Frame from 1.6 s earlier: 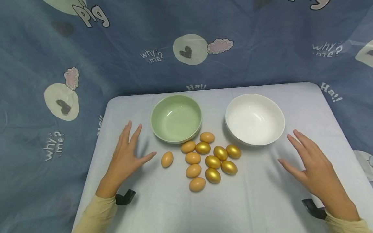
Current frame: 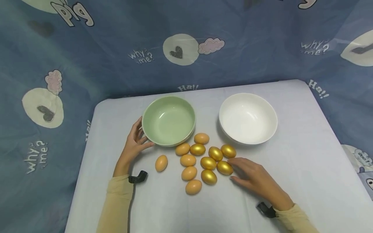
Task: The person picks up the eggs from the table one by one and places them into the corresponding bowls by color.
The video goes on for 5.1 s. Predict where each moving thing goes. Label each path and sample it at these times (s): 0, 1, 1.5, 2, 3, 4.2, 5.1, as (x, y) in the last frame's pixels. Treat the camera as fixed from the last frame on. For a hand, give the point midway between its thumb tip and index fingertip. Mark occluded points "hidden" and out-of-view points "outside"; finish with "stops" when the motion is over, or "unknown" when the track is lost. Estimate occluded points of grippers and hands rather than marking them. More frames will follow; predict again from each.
golden egg: (225, 168) (225, 167) (225, 168) (222, 166) (205, 146) (177, 121) (160, 110)
right hand: (224, 169) (219, 169) (219, 169) (218, 166) (200, 149) (172, 123) (154, 111)

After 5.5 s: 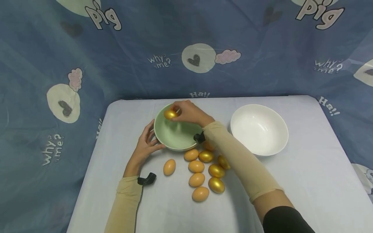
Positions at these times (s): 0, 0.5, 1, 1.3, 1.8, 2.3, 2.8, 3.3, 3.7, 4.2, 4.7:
right hand: (165, 115) (165, 120) (166, 121) (166, 121) (167, 120) (169, 117) (173, 125) (187, 149) (200, 169) (206, 184) (208, 192)

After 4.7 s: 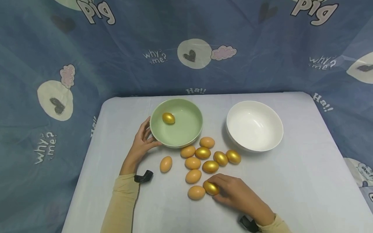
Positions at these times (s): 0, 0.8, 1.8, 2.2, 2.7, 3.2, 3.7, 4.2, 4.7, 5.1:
golden egg: (211, 188) (212, 188) (215, 180) (214, 176) (211, 166) (204, 154) (199, 146) (194, 138) (189, 130) (185, 122)
right hand: (204, 188) (204, 189) (208, 182) (208, 177) (205, 168) (199, 156) (193, 148) (187, 140) (183, 132) (178, 123)

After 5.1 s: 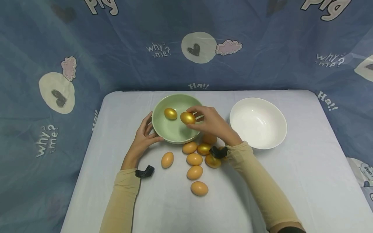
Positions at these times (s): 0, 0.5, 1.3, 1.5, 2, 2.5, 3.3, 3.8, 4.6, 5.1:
golden egg: (188, 118) (184, 111) (179, 105) (178, 105) (175, 109) (176, 111) (180, 111) stops
right hand: (181, 120) (178, 111) (173, 106) (172, 105) (170, 110) (171, 110) (177, 109) (179, 115) (196, 142) (204, 157)

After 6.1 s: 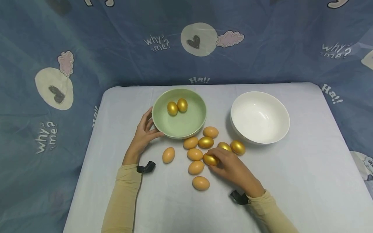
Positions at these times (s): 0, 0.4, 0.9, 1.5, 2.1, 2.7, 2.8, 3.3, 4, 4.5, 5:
golden egg: (211, 159) (212, 158) (212, 155) (205, 144) (192, 128) (179, 117) (177, 115) (170, 110) (162, 109) (162, 112) (172, 120)
right hand: (202, 160) (203, 159) (204, 155) (199, 145) (185, 130) (172, 117) (170, 116) (164, 110) (157, 110) (158, 111) (159, 112)

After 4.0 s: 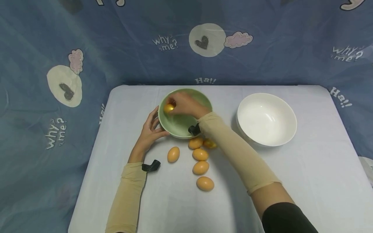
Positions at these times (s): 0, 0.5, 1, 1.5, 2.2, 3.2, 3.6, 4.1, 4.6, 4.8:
golden egg: (170, 109) (169, 111) (179, 119) stops
right hand: (163, 109) (164, 111) (165, 112) (166, 110) (185, 118) (215, 145) (220, 150) (220, 155) stops

